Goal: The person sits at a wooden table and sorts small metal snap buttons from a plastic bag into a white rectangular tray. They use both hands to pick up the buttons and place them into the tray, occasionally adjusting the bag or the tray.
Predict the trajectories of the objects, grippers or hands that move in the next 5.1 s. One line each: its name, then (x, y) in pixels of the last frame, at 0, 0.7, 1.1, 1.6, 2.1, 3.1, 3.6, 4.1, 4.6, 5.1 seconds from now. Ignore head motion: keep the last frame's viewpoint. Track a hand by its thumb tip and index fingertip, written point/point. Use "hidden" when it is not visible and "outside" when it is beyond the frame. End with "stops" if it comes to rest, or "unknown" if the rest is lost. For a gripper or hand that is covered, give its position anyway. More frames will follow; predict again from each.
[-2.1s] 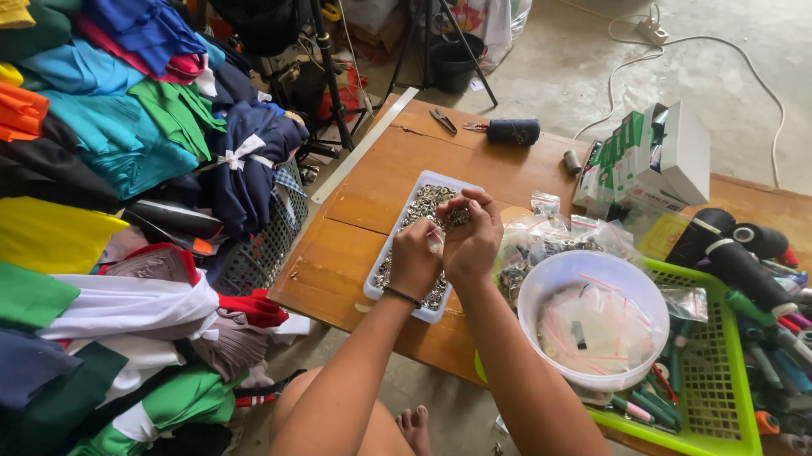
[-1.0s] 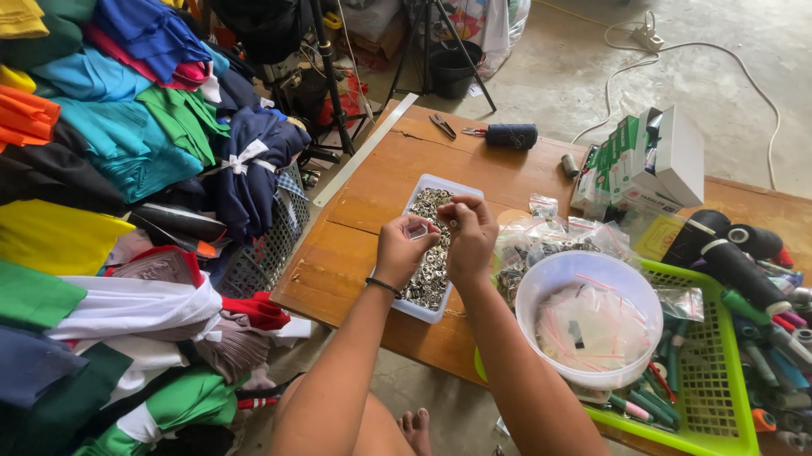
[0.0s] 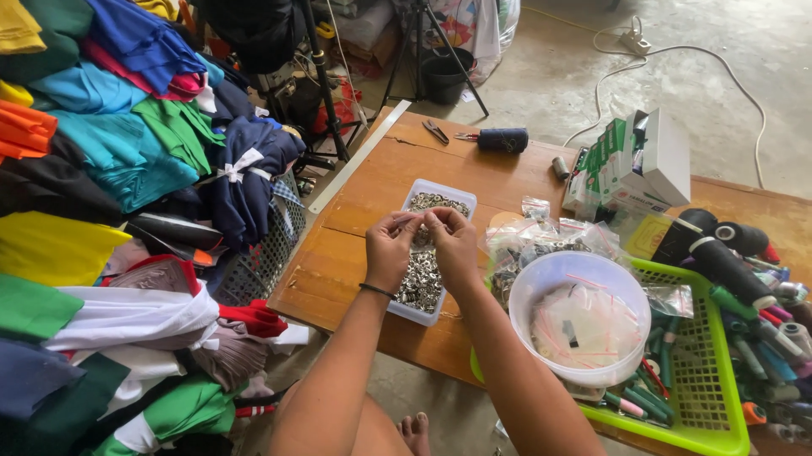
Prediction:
small clear zip bag: (420, 233) (424, 234) (427, 234) (437, 233) (466, 240) (476, 292) (475, 287) stops
small clear zip bag: hidden hidden hidden hidden hidden hidden hidden hidden (608, 307) (568, 252)
round translucent plastic tub: (580, 317) (580, 317) (580, 317) (604, 315) (647, 320) (655, 332) stops
left hand: (426, 215)/(423, 215) (425, 220)/(425, 221) (431, 225)/(430, 227) (433, 227)/(430, 228) (455, 235)/(452, 240) (473, 274)/(480, 274) (443, 241)/(448, 239) (437, 240)/(443, 241) (447, 242)/(452, 242) (468, 241)/(476, 244)
right hand: (422, 213)/(420, 213) (424, 216)/(421, 219) (429, 217)/(425, 222) (437, 217)/(436, 223) (469, 220)/(467, 225) (475, 228)/(473, 223) (464, 252)/(460, 248) (646, 309)/(602, 307) (628, 313)/(618, 314) (599, 252)/(596, 248)

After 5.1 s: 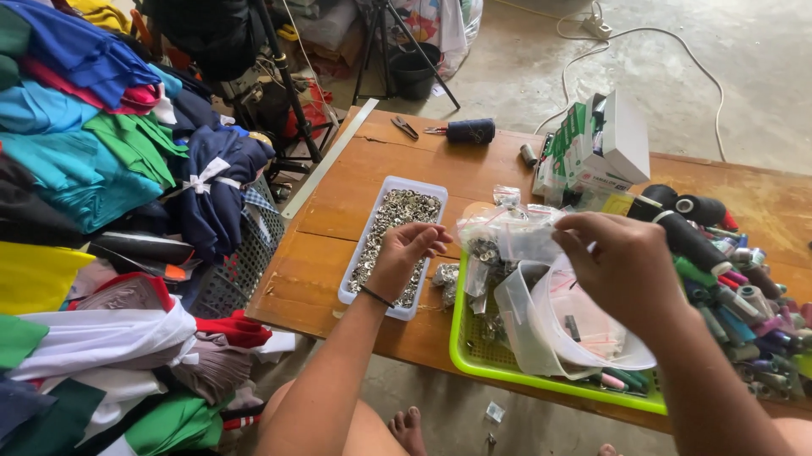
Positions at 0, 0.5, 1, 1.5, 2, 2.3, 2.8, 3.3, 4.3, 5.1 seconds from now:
small clear zip bag: (530, 237) (447, 235) (426, 237) (420, 231) (411, 239) (407, 243) (415, 247) (382, 224) (359, 216) (365, 222)
left hand: (436, 234)/(446, 236) (440, 233)/(444, 236) (432, 232)/(415, 248) (433, 238)/(423, 202) (424, 236)/(417, 238) (427, 240)/(411, 245) (417, 250)/(428, 234) (418, 223)/(405, 224) (384, 207)/(377, 206) (381, 220)/(372, 210)
right hand: (560, 234)/(557, 230) (465, 245)/(467, 247) (411, 257)/(422, 212) (419, 239)/(419, 209) (420, 253)/(414, 219) (426, 255)/(414, 242) (430, 259)/(419, 248) (428, 251)/(419, 254) (391, 263)/(384, 251) (393, 221)/(397, 209)

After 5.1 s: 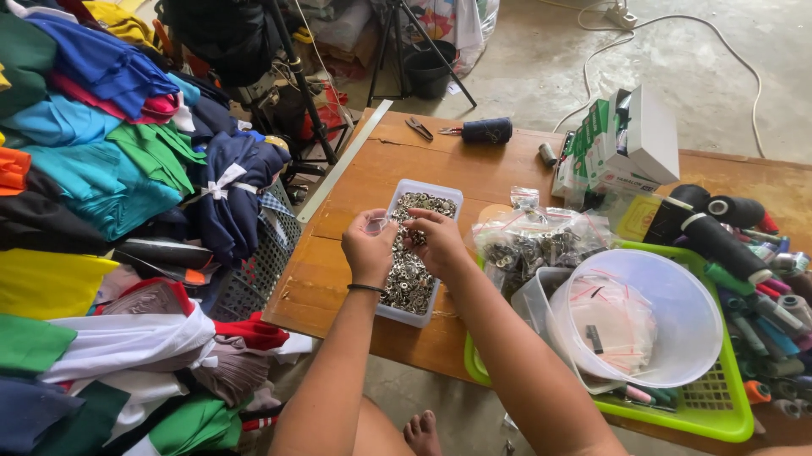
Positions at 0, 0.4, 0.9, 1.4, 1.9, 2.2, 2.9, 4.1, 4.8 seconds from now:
small clear zip bag: (378, 225) (391, 232) (411, 239) stops
handful of metal snap buttons: (415, 236) (426, 225) (429, 216) (425, 217) (425, 217) (427, 217) (422, 217) (416, 237) hidden
left hand: (395, 223)/(385, 213) (408, 231)/(399, 228) (420, 250)/(416, 241) (422, 241)/(416, 243) (419, 232)/(416, 235) (419, 226)/(420, 231) (430, 235)/(416, 237) (425, 236)/(418, 242) (426, 237)/(417, 245)
right hand: (406, 224)/(410, 212) (423, 207)/(419, 207) (435, 196)/(428, 196) (432, 194)/(425, 192) (428, 192)/(421, 190) (430, 191)/(423, 190) (426, 193)/(418, 191) (425, 196)/(414, 207) (427, 195)/(410, 201)

